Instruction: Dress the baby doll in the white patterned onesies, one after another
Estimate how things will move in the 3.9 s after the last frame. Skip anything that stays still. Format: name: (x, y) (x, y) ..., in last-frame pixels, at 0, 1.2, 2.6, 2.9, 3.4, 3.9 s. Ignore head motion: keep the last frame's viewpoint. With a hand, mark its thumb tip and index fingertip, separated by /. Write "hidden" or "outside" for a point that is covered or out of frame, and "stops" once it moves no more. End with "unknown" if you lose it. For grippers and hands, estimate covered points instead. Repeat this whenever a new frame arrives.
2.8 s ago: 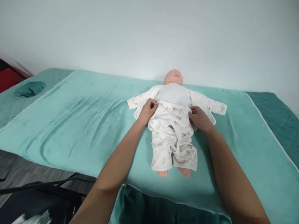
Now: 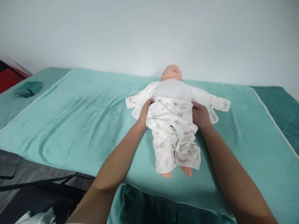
white patterned onesie pants: (173, 129) (173, 132) (174, 122) (174, 122) (173, 119) (173, 118)
left hand: (154, 103)/(155, 105) (163, 102)/(157, 103) (166, 83)/(165, 86) (164, 82)/(164, 84) (163, 84)/(169, 82) (157, 96)/(162, 88)
right hand: (186, 107)/(184, 107) (181, 107)/(187, 107) (184, 89)/(187, 92) (183, 88)/(184, 92) (183, 88)/(180, 84) (188, 101)/(183, 95)

